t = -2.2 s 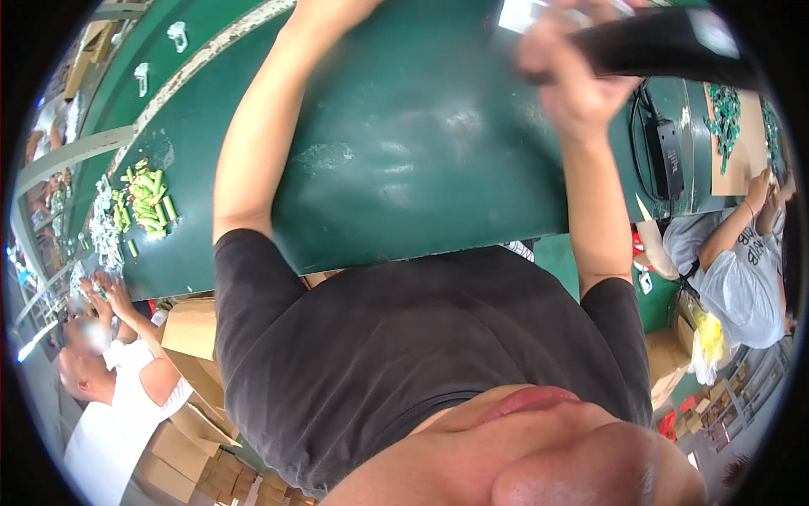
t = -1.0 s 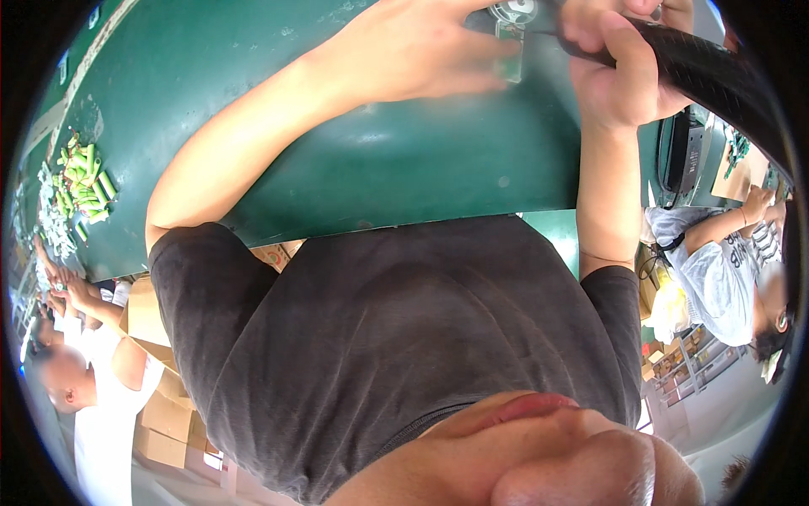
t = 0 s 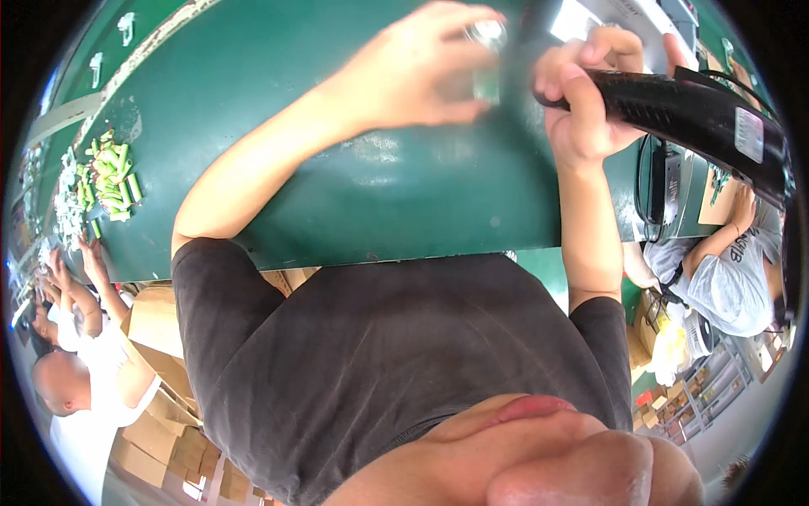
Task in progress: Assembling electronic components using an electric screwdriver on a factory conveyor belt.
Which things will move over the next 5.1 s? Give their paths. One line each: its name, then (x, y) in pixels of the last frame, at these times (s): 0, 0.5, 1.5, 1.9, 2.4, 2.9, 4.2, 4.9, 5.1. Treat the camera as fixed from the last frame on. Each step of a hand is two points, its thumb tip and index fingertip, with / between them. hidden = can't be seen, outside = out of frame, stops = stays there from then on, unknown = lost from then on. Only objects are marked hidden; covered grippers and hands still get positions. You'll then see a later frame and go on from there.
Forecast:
black electric screwdriver: (683, 111) (621, 43) (761, 140) (713, 92) (664, 104) (638, 89) (623, 37) (757, 175) (749, 114)
white plastic housing with circuit board: hidden hidden hidden (533, 97) (501, 103) (495, 104) hidden hidden hidden
white plastic housing with circuit board: hidden hidden hidden hidden hidden hidden hidden (485, 12) (490, 60)
right hand: (560, 66)/(671, 37) (510, 58)/(558, 20) unknown

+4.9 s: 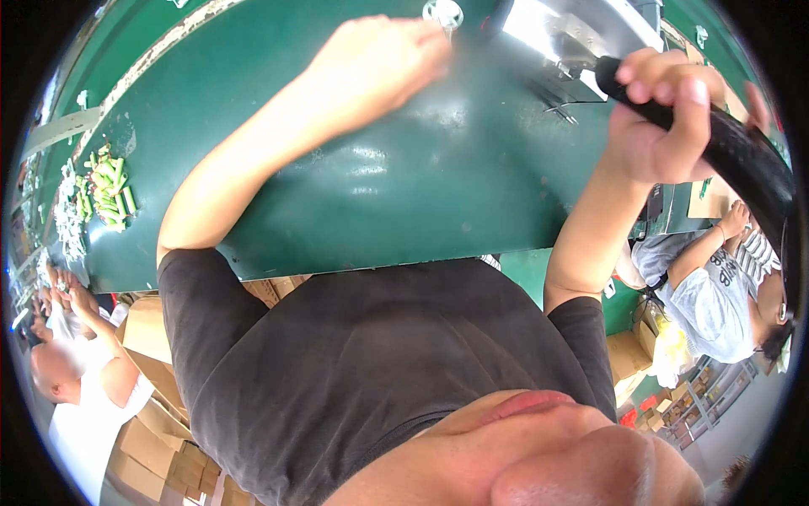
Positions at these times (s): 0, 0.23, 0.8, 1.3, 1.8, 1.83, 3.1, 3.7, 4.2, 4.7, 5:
black electric screwdriver: (731, 145) (715, 81) (625, 89) (595, 79) (648, 77) (652, 78) (570, 75) (587, 74) (591, 75) stops
white plastic housing with circuit board: (441, 22) (432, 70) (424, 91) (418, 91) (424, 89) (425, 86) hidden hidden hidden hidden hidden
left hand: (436, 63)/(431, 52) (444, 129)/(453, 109) (446, 127)/(451, 97) (443, 129)/(446, 101) (441, 118)/(452, 89) (437, 116)/(449, 86) outside outside outside stops
right hand: (689, 89)/(728, 76) (671, 38)/(651, 48) (561, 64)/(610, 16) (518, 56)/(564, 12) (522, 45)/outside (528, 46)/outside (456, 80)/(479, 49) (461, 75)/(484, 43) (469, 72)/(495, 43) (473, 69)/(496, 42) (466, 74)/(498, 42)

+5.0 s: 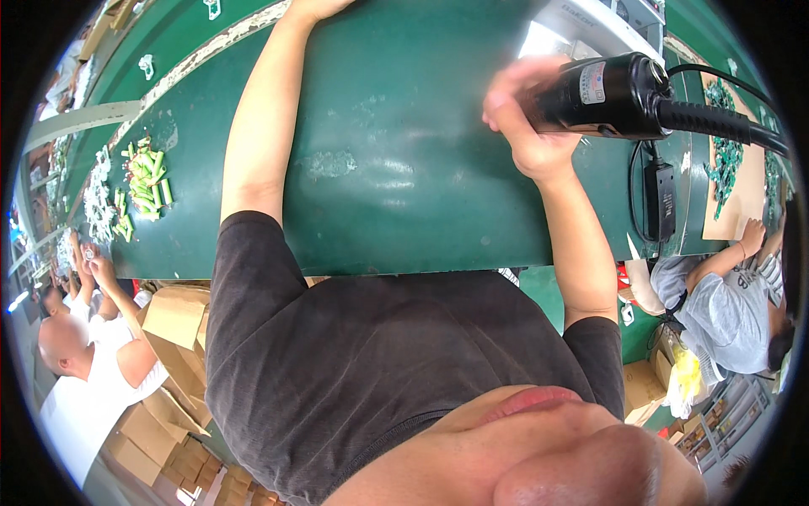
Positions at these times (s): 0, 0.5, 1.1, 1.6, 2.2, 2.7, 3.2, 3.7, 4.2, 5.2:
black electric screwdriver: (597, 96) (601, 95) (603, 94) (606, 93) (610, 92) (610, 91) (614, 89) (616, 92) (615, 94) (713, 146)
left hand: outside outside outside outside outside outside outside outside outside (469, 167)/(477, 160)
right hand: (486, 98)/(511, 70) (494, 91)/(514, 74) (491, 94)/(517, 72) (495, 93)/(521, 71) (493, 93)/(521, 69) (493, 94)/(521, 71) (504, 88)/(525, 64) (501, 87)/(526, 65) (506, 87)/(537, 65) (717, 122)/(694, 120)

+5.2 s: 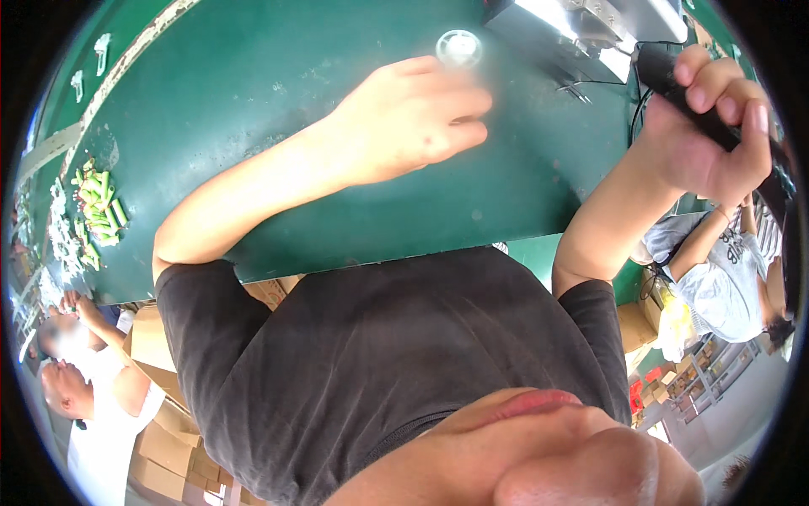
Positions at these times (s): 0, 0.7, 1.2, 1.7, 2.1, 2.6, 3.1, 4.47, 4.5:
black electric screwdriver: (746, 142) (659, 70) (625, 55) (674, 84) (641, 65) (636, 62) (686, 79) (635, 75) (633, 74)
white plastic housing with circuit board: (459, 56) (470, 70) (470, 72) (460, 39) hidden hidden hidden hidden hidden
white plastic housing with circuit board: hidden hidden hidden hidden hidden hidden (456, 5) (480, 82) (479, 81)
left hand: (451, 135)/(462, 128) (463, 115)/(455, 87) (464, 108)/(458, 84) (451, 88)/(448, 63) outside outside (441, 60)/(443, 44) (459, 123)/(465, 94) (459, 122)/(465, 94)
right hand: (752, 118)/(728, 107) (574, 26)/outside (520, 24)/outside (552, 36)/outside (508, 33)/(558, 5) (500, 36)/(553, 3) (595, 35)/(637, 6) (558, 42)/outside (555, 39)/outside

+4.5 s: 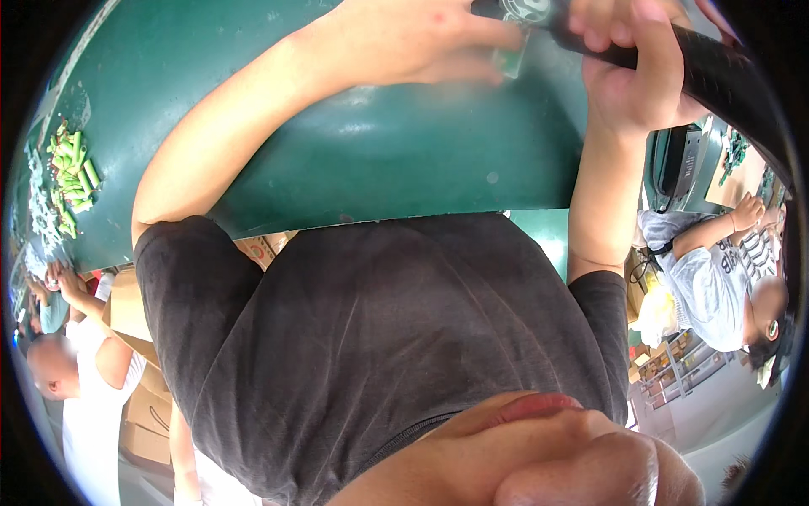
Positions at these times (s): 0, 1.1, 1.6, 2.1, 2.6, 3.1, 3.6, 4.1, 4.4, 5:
black electric screwdriver: (714, 77) (709, 57) outside (679, 0) (688, 20) (688, 20) (695, 25) stops

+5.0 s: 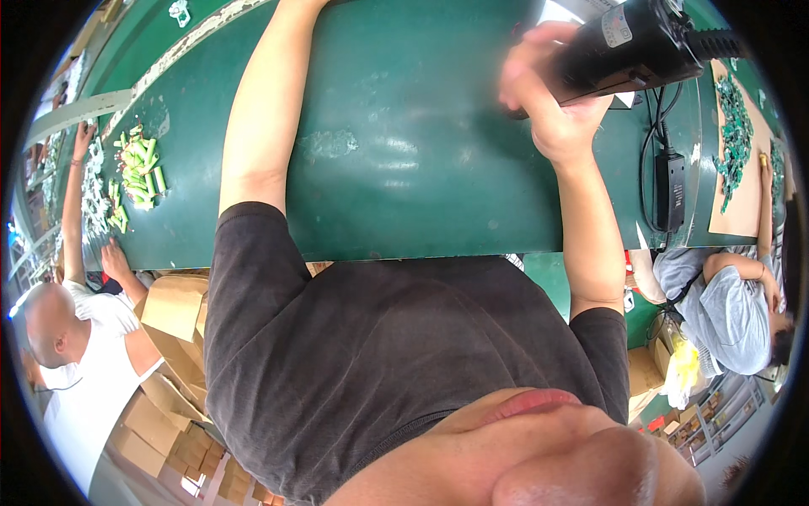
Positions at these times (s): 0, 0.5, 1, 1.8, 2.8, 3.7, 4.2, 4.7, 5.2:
black electric screwdriver: (617, 51) (615, 51) (611, 48) (614, 46) (618, 44) (653, 80) (712, 90) (627, 103) (588, 83)
white plastic housing with circuit board: hidden hidden hidden hidden hidden outside (481, 82) (495, 101) (493, 105)
left hand: outside outside outside outside outside (445, 21)/(446, 7) (483, 113)/(486, 96) (486, 135)/(488, 110) (480, 133)/(480, 110)
right hand: (512, 67)/(527, 33) (512, 66)/(528, 32) (510, 66)/(525, 32) (511, 63)/(526, 30) (510, 55)/(536, 25) (553, 59)/(601, 28) (697, 59)/(674, 63) (591, 78)/(602, 56) (539, 70)/(586, 18)

